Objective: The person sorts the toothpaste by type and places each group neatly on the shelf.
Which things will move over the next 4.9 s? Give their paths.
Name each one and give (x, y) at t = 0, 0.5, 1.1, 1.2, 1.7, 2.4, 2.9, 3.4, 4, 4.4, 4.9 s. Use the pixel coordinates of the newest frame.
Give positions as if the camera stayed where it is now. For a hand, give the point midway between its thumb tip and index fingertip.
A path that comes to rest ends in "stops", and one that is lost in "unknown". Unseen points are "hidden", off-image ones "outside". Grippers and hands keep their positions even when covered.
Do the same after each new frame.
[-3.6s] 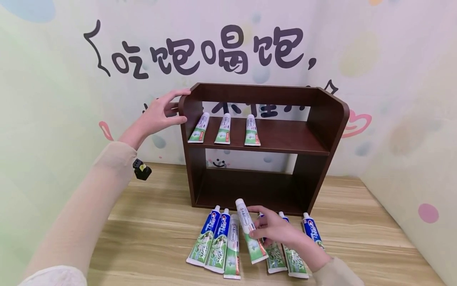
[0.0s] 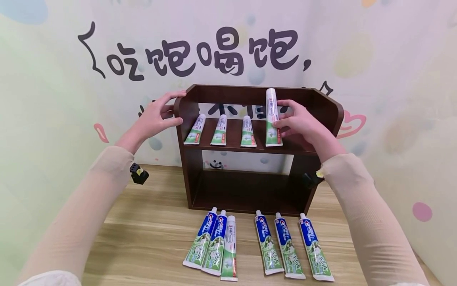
white and green toothpaste tube: (273, 118) (274, 123) (274, 129) (274, 129) stops
right hand: (274, 112) (276, 118) (270, 125) (269, 126) (272, 129) (272, 129) (273, 129) (273, 130) (273, 130) (273, 124) (266, 117)

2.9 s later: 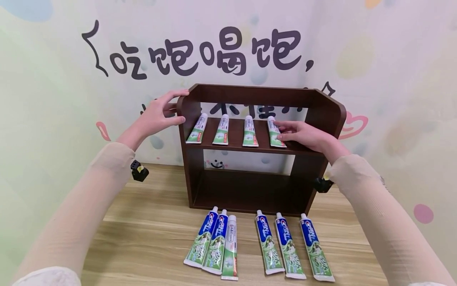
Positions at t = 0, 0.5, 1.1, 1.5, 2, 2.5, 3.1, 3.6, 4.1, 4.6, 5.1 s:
right hand: (275, 129) (275, 130) (275, 130) (276, 124) (269, 117) (259, 126) (249, 144) (242, 162) (235, 181) (232, 199) (231, 214)

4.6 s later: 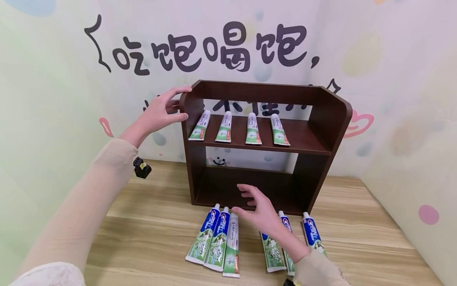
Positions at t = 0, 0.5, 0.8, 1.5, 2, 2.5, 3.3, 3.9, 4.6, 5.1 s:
white and green toothpaste tube: (232, 245) (232, 245) (232, 245) (232, 244) (238, 243) (238, 242) (240, 241) (238, 234) (241, 225) (245, 212)
right hand: (234, 197) (233, 212) (230, 218) (230, 229) (234, 230) (233, 238) (237, 237) (241, 238) (245, 234) (249, 223)

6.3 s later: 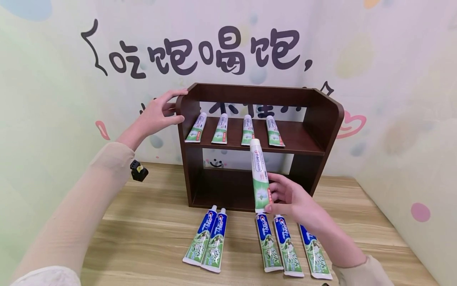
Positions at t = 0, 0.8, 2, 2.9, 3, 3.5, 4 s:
white and green toothpaste tube: (260, 176) (274, 155) (303, 133) (303, 140) stops
right hand: (263, 190) (278, 169) (304, 143) (309, 147) (310, 147) (310, 150) (306, 152)

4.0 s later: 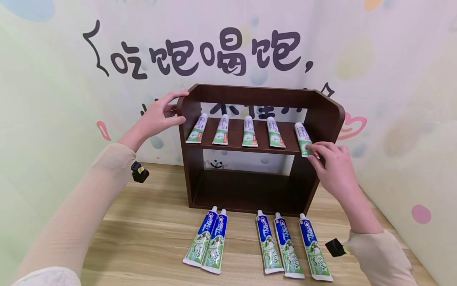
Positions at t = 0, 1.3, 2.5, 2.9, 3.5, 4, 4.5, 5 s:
right hand: (307, 153) (303, 145) (303, 143) (303, 143) (307, 156) (310, 184) (312, 197) (312, 208)

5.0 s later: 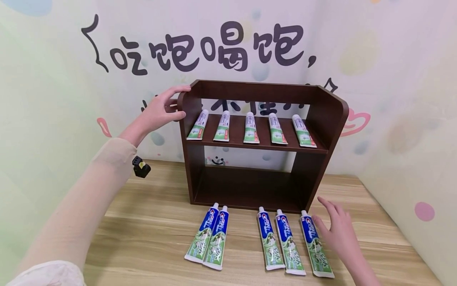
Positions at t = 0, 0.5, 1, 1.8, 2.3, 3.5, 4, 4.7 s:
blue and green toothpaste tube: (314, 245) (314, 245) (314, 245) (314, 245) (312, 242) (308, 241) (305, 234) (290, 214)
right hand: (314, 206) (313, 218) (312, 226) (310, 237) (308, 234) (307, 233) (305, 227) (290, 208)

